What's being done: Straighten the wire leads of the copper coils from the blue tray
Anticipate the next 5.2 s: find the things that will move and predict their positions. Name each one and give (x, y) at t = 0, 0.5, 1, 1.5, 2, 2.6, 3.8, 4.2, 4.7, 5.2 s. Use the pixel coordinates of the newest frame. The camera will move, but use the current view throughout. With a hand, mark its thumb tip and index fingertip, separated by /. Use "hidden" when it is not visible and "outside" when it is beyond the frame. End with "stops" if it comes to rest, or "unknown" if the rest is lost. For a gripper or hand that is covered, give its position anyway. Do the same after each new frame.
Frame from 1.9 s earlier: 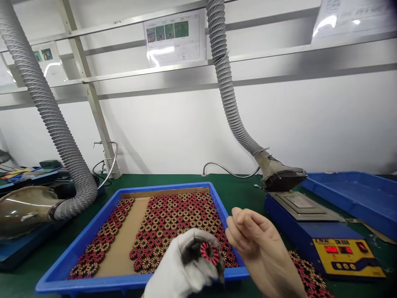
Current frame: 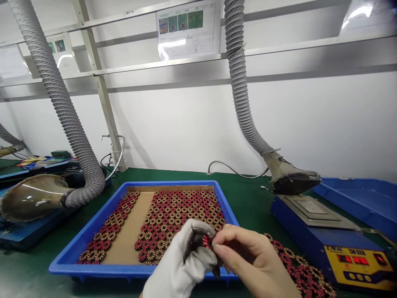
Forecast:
red copper wire coil: (208, 243) (211, 244) (212, 245) (212, 242) (210, 245) (210, 252) (213, 250) (215, 250) (215, 250) (212, 245)
left hand: (216, 245)/(213, 241) (206, 229)/(212, 236) (206, 234)/(213, 239) (203, 233)/(213, 239) (212, 247)/(216, 234) (229, 264)/(213, 246) (205, 234)/(217, 238) (208, 236)/(218, 242) (211, 235)/(216, 244) (211, 228)/(215, 241)
right hand: (212, 243)/(213, 258) (218, 236)/(217, 258) (216, 231)/(215, 252) (218, 228)/(215, 244) (218, 240)/(213, 246) (218, 243)/(216, 257) (217, 241)/(217, 263) (216, 245)/(215, 261) (218, 234)/(221, 256) (214, 230)/(217, 253)

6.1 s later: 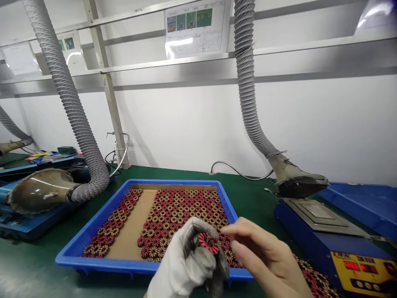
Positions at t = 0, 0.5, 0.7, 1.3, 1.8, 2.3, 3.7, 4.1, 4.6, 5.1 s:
red copper wire coil: (208, 243) (220, 254) (219, 255) (218, 244) (221, 245) (219, 244) (217, 247) (215, 249) (207, 248) (219, 252)
left hand: (212, 247)/(213, 241) (240, 269)/(220, 250) (241, 286)/(219, 250) (234, 238)/(222, 221) (219, 232)/(213, 239) (217, 232)/(217, 239) (241, 249)/(227, 257) (234, 260)/(225, 257) (218, 250)/(217, 252) (220, 233)/(226, 245)
right hand: (231, 241)/(222, 246) (251, 233)/(247, 255) (222, 247)/(221, 263) (225, 240)/(225, 262) (226, 233)/(226, 249) (223, 234)/(223, 257) (219, 241)/(208, 251) (222, 248)/(225, 260) (223, 246)/(219, 246) (237, 235)/(231, 231)

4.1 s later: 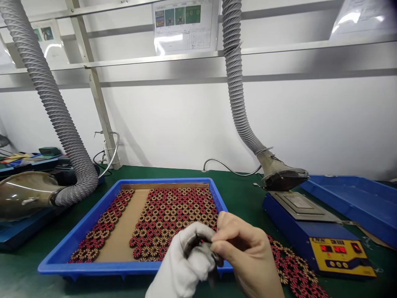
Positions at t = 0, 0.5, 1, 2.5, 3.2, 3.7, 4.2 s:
red copper wire coil: (203, 244) (195, 244) (207, 246) (197, 243) (199, 254) (186, 243) (188, 241)
left hand: (221, 253)/(213, 251) (206, 245)/(206, 247) (207, 228)/(214, 239) (208, 248)/(207, 251) (206, 251)/(210, 255) (203, 240)/(199, 249) (199, 240)/(199, 249)
right hand: (209, 243)/(212, 254) (211, 240)/(207, 241) (224, 229)/(218, 226) (212, 240)/(206, 250) (214, 234)/(218, 258) (215, 240)/(207, 240) (210, 238)/(199, 243)

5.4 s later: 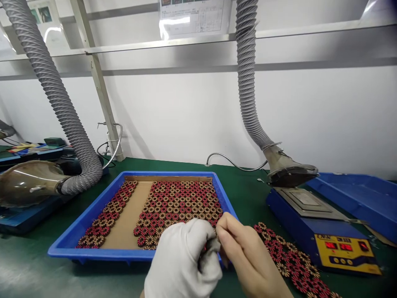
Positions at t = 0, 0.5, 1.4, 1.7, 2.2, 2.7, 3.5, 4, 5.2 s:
red copper wire coil: (205, 248) (191, 234) (194, 234) (206, 243) (192, 233) (194, 234) (195, 233) (198, 242) (197, 234)
left hand: (202, 248)/(210, 257) (202, 237)/(201, 243) (209, 238)/(206, 241) (207, 239)/(214, 246) (199, 230)/(206, 238) (201, 235)/(206, 243) (203, 234)/(207, 241) (202, 239)/(209, 247) (212, 237)/(205, 242)
right hand: (217, 228)/(222, 255) (212, 231)/(205, 237) (215, 233)/(206, 244) (215, 226)/(221, 247) (209, 229)/(205, 232) (212, 231)/(206, 238) (211, 231)/(207, 232) (222, 222)/(231, 258) (209, 238)/(209, 244)

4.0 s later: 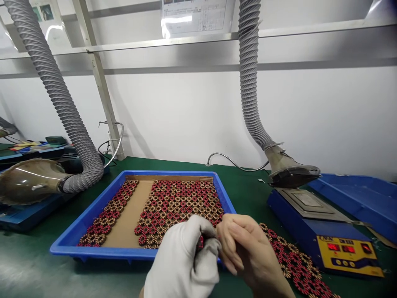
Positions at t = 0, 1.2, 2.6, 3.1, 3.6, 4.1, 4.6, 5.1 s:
red copper wire coil: (202, 243) (200, 234) (197, 227) (201, 211) (191, 222) (188, 228) (203, 215) (194, 230)
left hand: (206, 239)/(213, 247) (215, 237)/(209, 243) (189, 207)/(190, 209) (200, 224)/(202, 212) (184, 205)/(185, 209) (187, 210)/(185, 212) (197, 227)/(200, 212) (160, 205)/(162, 206)
right hand: (226, 222)/(235, 259) (212, 238)/(213, 245) (203, 229)/(199, 215) (203, 209)/(203, 198) (195, 223)/(195, 213) (192, 227)/(194, 215) (210, 212)/(206, 204) (200, 230)/(203, 221)

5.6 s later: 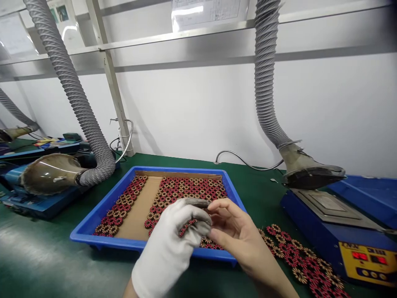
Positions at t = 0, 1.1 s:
left hand: (202, 225)/(214, 227) (186, 206)/(176, 184)
right hand: (206, 231)/(208, 214) (219, 215)/(219, 209)

